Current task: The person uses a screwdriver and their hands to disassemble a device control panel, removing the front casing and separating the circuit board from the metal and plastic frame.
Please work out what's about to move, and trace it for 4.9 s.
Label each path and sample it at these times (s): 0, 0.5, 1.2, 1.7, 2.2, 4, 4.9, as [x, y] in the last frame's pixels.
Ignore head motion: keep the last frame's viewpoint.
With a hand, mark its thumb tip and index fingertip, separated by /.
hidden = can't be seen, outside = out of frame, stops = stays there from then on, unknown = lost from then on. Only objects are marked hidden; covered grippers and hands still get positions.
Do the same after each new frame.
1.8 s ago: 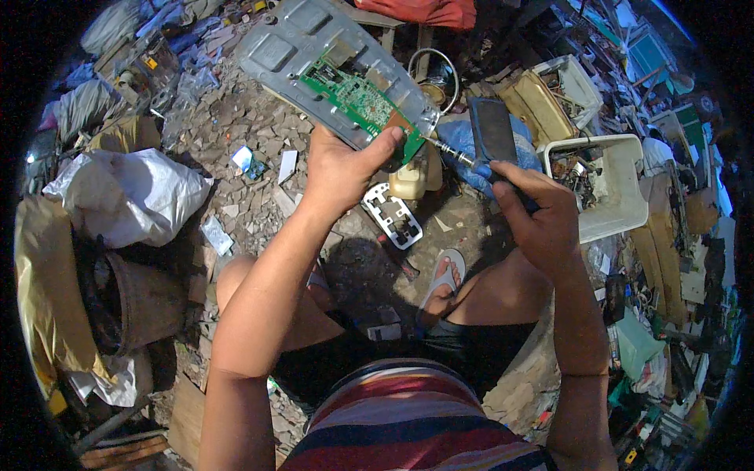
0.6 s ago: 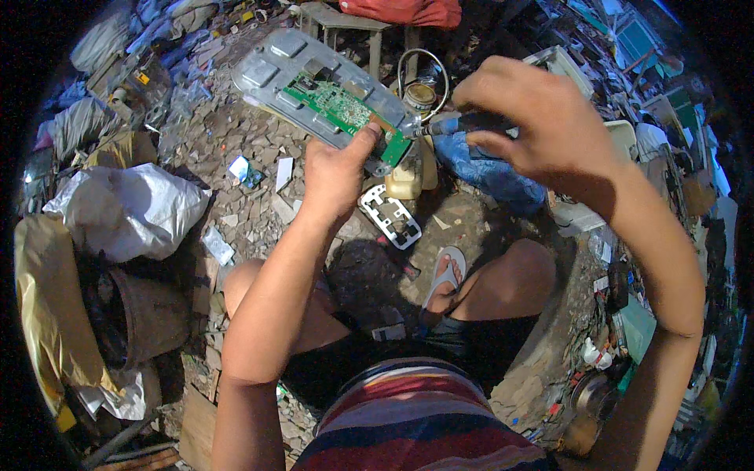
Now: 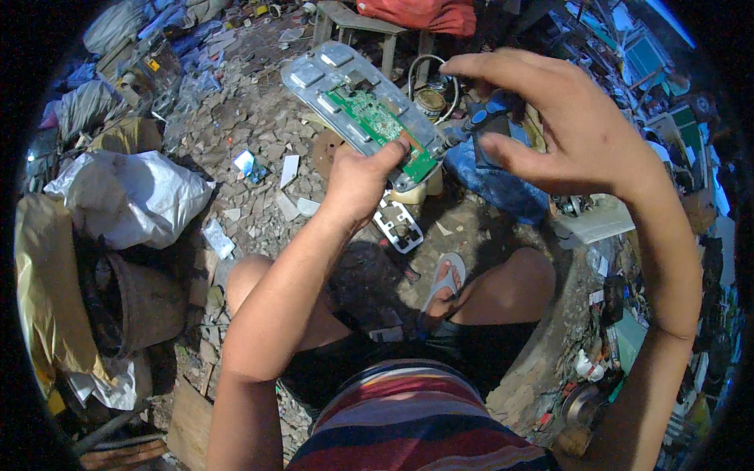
metal plate with green circuit board: [363, 113] [366, 116] [363, 116] [362, 115] [363, 117] [390, 113] [401, 120]
blue-handled screwdriver: [481, 119] [480, 131] [471, 134] [477, 130] [477, 130] [456, 167] [522, 171]
left hand: [403, 140]/[405, 133] [401, 145]/[403, 145] [403, 144]/[406, 141] [404, 144]/[406, 138] [405, 145]/[405, 139] [420, 175]/[431, 164] [404, 173]/[418, 157]
right hand: [501, 118]/[466, 75] [488, 136]/[477, 85] [497, 130]/[479, 90] [509, 132]/[484, 89] [504, 131]/[484, 84] [432, 186]/[445, 157] [481, 165]/[488, 144]

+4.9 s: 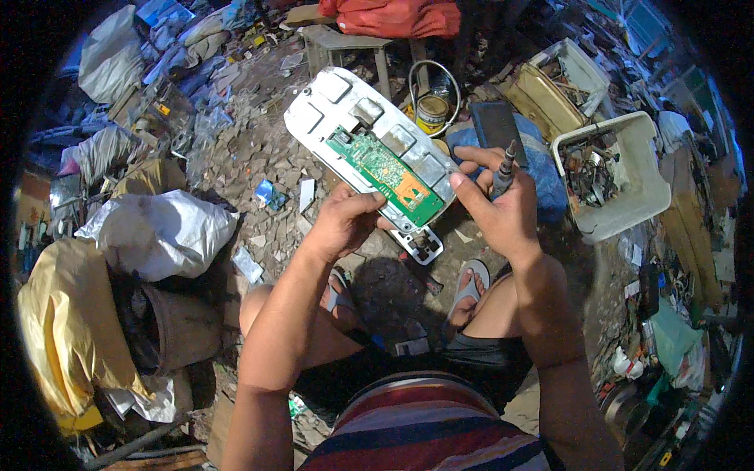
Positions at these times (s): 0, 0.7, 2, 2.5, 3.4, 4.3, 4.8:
metal plate with green circuit board: [369, 147] [375, 145] [405, 172] [404, 167] [396, 166] [457, 159] [488, 134]
blue-handled screwdriver: [503, 177] [486, 194] [444, 194] [439, 192] [447, 188] [488, 161] [512, 174]
beige flexible sheet with copper squares: hidden hidden hidden hidden hidden [430, 178] [441, 164]
left hand: [380, 198]/[397, 179] [391, 199]/[404, 180] [410, 215]/[426, 208] [409, 223]/[416, 207] [401, 214]/[410, 193] [448, 225]/[405, 158] [428, 208]/[407, 196]
right hand: [456, 178]/[462, 154] [447, 192]/[457, 158] [426, 227]/[440, 205] [426, 223]/[439, 205] [424, 221]/[439, 201] [461, 183]/[454, 148] [505, 152]/[495, 144]

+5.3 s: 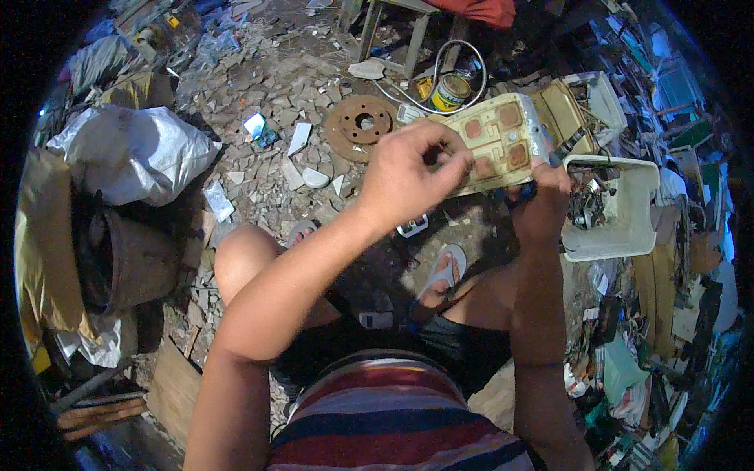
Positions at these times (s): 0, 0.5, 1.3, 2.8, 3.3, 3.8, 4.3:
metal plate with green circuit board: [534, 130] [512, 132] [514, 143] [520, 139] [514, 138] [489, 120] [487, 124]
blue-handled screwdriver: [542, 174] [536, 150] [557, 189] [556, 197] [566, 192] [549, 195] [571, 194]
beige flexible sheet with copper squares: [483, 145] [471, 138] [408, 95] [385, 115] [380, 101] [364, 74] [314, 57]
left hand: [465, 162]/[453, 155] [481, 185]/[464, 151] [366, 89]/[379, 74] [450, 144]/[433, 117] [412, 112]/[410, 101] [379, 76]/[375, 61] [386, 74]/[363, 62]
right hand: [525, 163]/[524, 144] [513, 158]/[503, 128] [573, 160]/[559, 159] [592, 181]/[574, 148] [592, 172]/[574, 153] [578, 154]/[553, 138] [543, 161]/[538, 143]

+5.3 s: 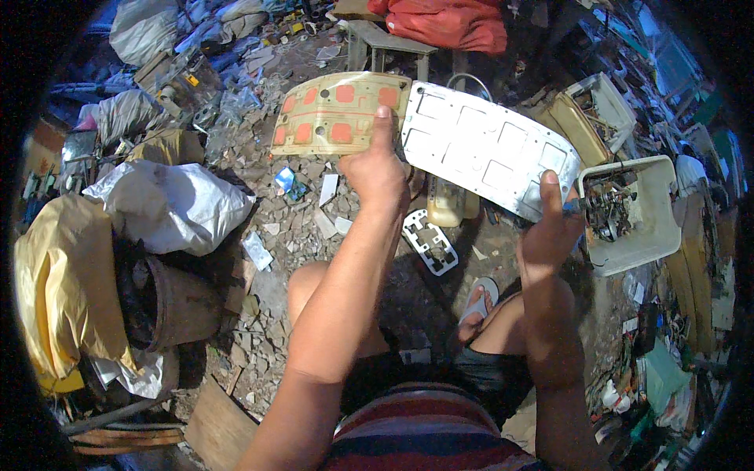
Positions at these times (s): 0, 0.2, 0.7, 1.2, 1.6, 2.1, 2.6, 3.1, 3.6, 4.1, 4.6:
metal plate with green circuit board: [490, 148] [491, 150] [495, 152] [503, 153] [567, 192] hidden hidden hidden hidden hidden hidden
beige flexible sheet with copper squares: [339, 114] [344, 115] [344, 116] [363, 109] [510, 135] [512, 143] [511, 143] [489, 147] [488, 152] [488, 152] [480, 149]
left hand: [385, 110]/[372, 106] [383, 110]/[377, 108] [389, 112]/[387, 105] [401, 114]/[390, 111] [479, 187]/[473, 142] [428, 150]/[417, 119] [429, 146]/[398, 107] [447, 181]/[448, 134] [449, 192]/[452, 147] [456, 198]/[462, 159] [447, 183]/[449, 144]
right hand: [552, 176]/[544, 162] [552, 176]/[545, 161] [559, 175]/[552, 165] [569, 177]/[563, 169] [580, 173]/[565, 161] [579, 193]/[568, 171] [587, 194]/[569, 170] [554, 199]/[552, 175] [563, 198]/[557, 176] [563, 189]/[556, 171] [548, 185]/[556, 162]

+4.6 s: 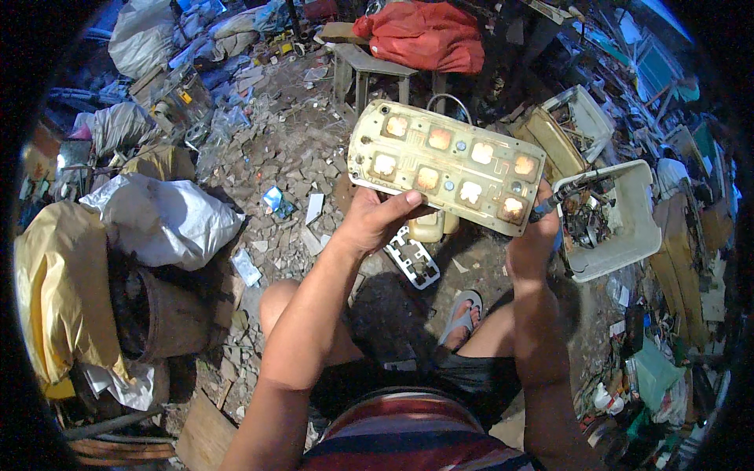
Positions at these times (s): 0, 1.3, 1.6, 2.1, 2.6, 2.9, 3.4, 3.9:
metal plate with green circuit board: hidden [426, 238] [414, 231] [399, 251] [390, 262] [389, 260] [393, 260] [409, 261]
blue-handled screwdriver: [545, 207] [567, 238] [523, 225] [446, 190] [420, 198] [438, 196] [444, 196] [456, 205]
beige flexible sheet with copper squares: [448, 165] [476, 205] [437, 185] [436, 201] [462, 186] [468, 254] [464, 240] [465, 263]
left hand: [417, 196]/[420, 162] [415, 188]/[425, 190] [400, 175]/[403, 179] [414, 193]/[403, 188] [405, 203]/[391, 204] [412, 212]/[393, 209] [414, 213]/[397, 215] [440, 210]/[423, 208]
right hand: [512, 193]/[521, 172] [520, 209]/[531, 203] [481, 245]/[495, 213] [417, 203]/[440, 171] [422, 207]/[423, 192] [431, 204]/[441, 198] [437, 206]/[444, 195] [450, 216]/[456, 198]

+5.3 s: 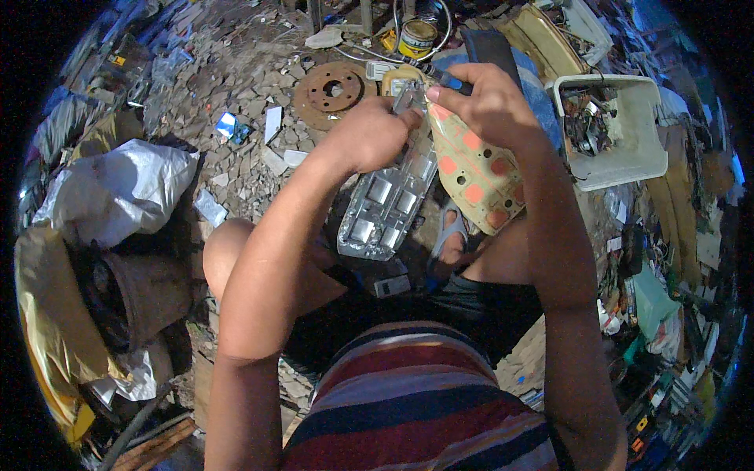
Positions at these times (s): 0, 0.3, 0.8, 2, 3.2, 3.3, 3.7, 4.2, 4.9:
metal plate with green circuit board: [391, 186] [391, 185] [391, 184] [386, 171] [395, 150] [397, 148] [400, 147] [394, 143] [367, 138]
blue-handled screwdriver: [451, 81] [451, 82] [449, 78] [475, 63] [488, 68] [488, 67] [486, 67] [484, 81] [507, 84]
beige flexible sheet with copper squares: [475, 171] [475, 170] [478, 169] [465, 151] [463, 161] [464, 162] [465, 159] [442, 153] [417, 141]
left hand: [417, 114]/[393, 125] [417, 114]/[392, 125] [422, 114]/[393, 128] [409, 104]/[388, 115] [405, 86]/[412, 92] [406, 85]/[414, 91] [407, 85]/[418, 96] [405, 86]/[414, 93] [394, 85]/[400, 78]
right hand: [430, 95]/[445, 75] [428, 92]/[445, 86] [433, 88]/[445, 91] [438, 75]/[438, 72] [450, 73]/[462, 55] [450, 74]/[457, 59] [451, 76]/[458, 57] [439, 94]/[448, 45] [471, 85]/[477, 70]

